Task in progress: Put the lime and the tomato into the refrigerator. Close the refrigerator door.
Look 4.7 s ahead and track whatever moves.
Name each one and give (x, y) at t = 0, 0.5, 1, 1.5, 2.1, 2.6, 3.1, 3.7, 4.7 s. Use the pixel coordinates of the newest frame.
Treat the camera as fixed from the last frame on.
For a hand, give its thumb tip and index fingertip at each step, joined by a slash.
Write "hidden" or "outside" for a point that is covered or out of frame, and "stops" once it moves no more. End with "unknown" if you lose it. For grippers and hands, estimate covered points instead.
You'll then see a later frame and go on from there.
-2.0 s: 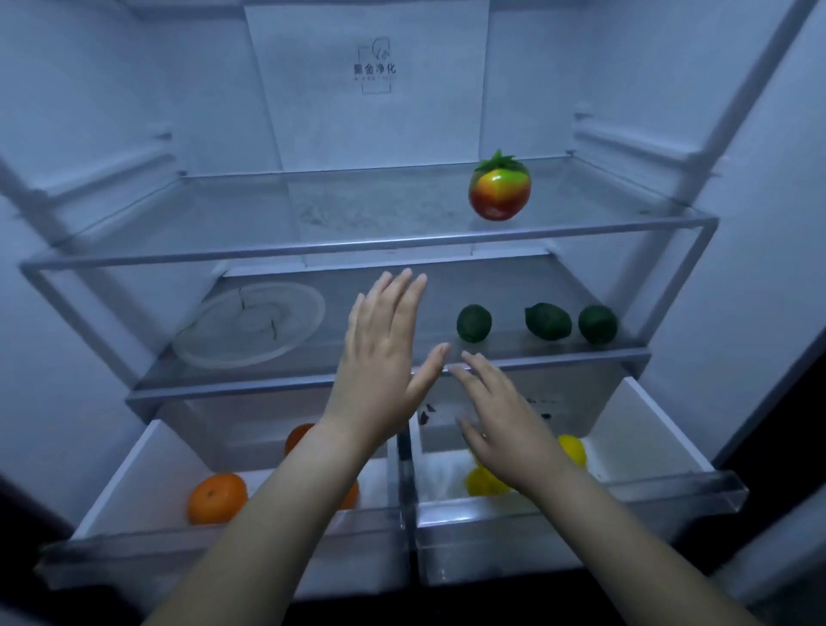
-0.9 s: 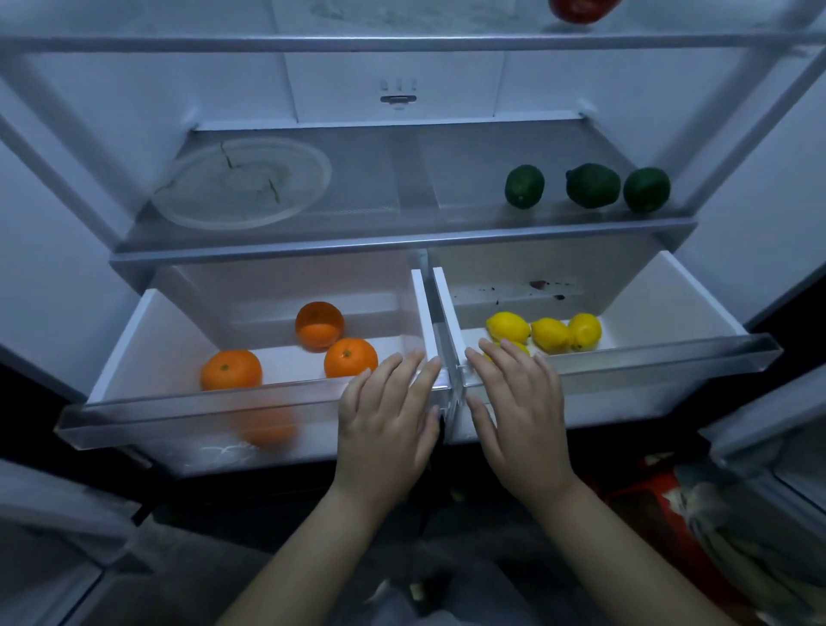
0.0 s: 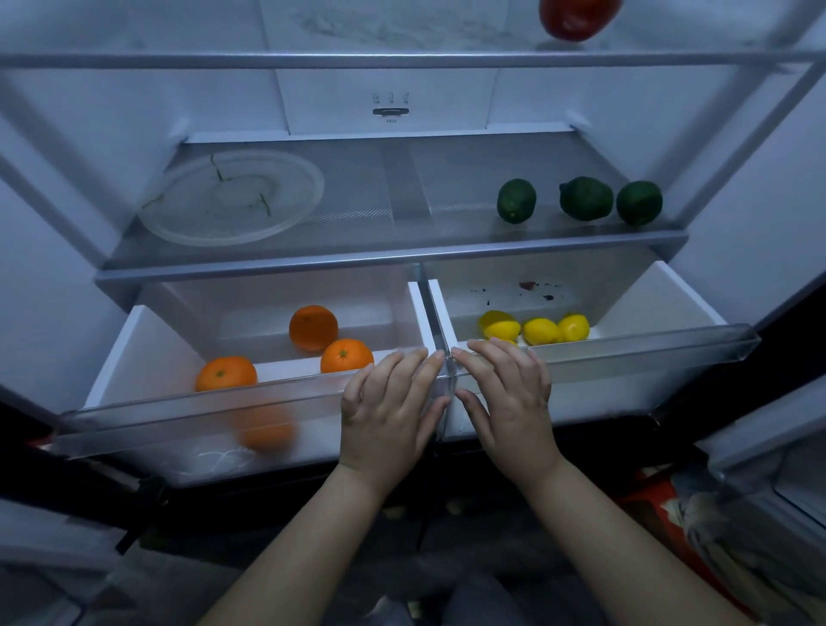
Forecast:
clear crisper drawer with oranges: (265, 394) (265, 352) (272, 325) (270, 316) (294, 324) stops
clear crisper drawer with lemons: (587, 355) (569, 329) (551, 305) (545, 294) (541, 303) stops
black refrigerator door with bottle rack and round sticker: (39, 568) (39, 568) (39, 568) (39, 568) (39, 568) (39, 568) (39, 568) (39, 568) outside
left hand: (440, 388)/(429, 347) (429, 338)/(418, 304) (420, 296)/(395, 248) (417, 302)/(394, 252) (410, 309)/(394, 257) (408, 379)/(372, 340) outside outside outside
right hand: (464, 380)/(460, 343) (446, 334)/(444, 303) (437, 300)/(441, 256) (427, 295)/(445, 247) (434, 307)/(443, 252) (476, 346)/(476, 290) (363, 623)/(354, 519) outside outside

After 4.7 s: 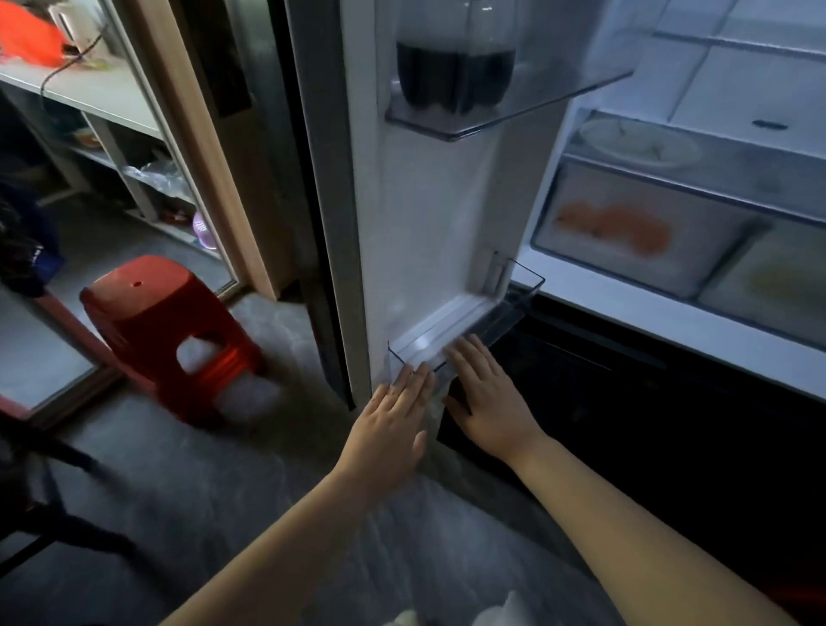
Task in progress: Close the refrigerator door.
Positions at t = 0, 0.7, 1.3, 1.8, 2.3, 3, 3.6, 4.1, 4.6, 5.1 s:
black refrigerator door with bottle rack and round sticker: (432, 187) (483, 217) (673, 171) (748, 61) (736, 52) (712, 58) (709, 110) stops
left hand: (425, 443)/(425, 374) (505, 494)/(529, 434) (640, 446)/(676, 379) (698, 359)/(744, 277) (699, 311)/(793, 236) (715, 269)/(790, 203) outside outside outside outside
right hand: (444, 393)/(451, 346) (551, 444)/(549, 397) (749, 420)/(809, 357) (768, 359)/outside (776, 313)/(813, 261) (799, 265)/outside outside outside outside outside

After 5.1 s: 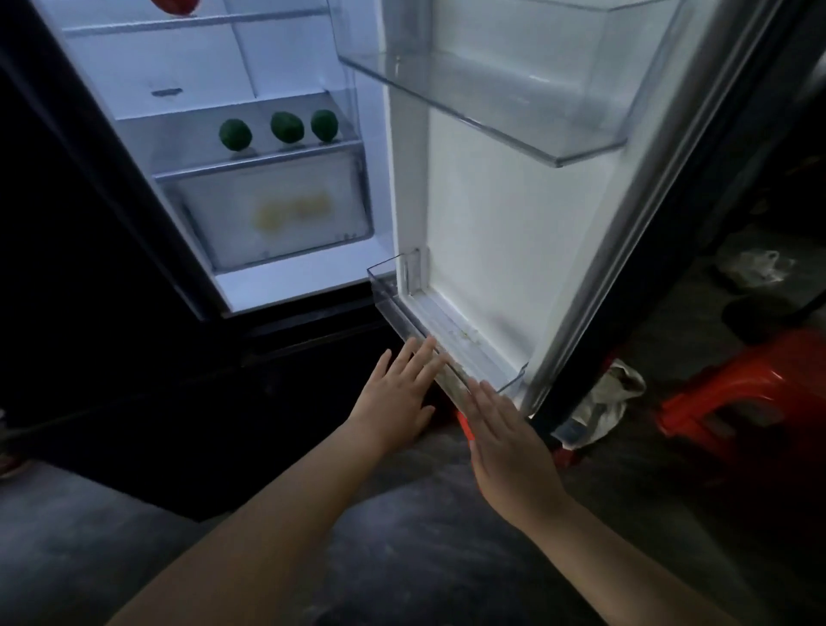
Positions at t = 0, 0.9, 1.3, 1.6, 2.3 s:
black refrigerator door with empty racks: (529, 207) (320, 193) (299, 120) (285, 80) (293, 73)
left hand: (432, 402)/(444, 346) (297, 414)/(253, 356) (210, 346)/(174, 276) (171, 285)/(132, 219) (160, 235)/(125, 171)
right hand: (478, 445)/(465, 392) (343, 418)/(319, 357) (266, 328)/(248, 255) (215, 279)/(198, 205) (203, 231)/(183, 174)

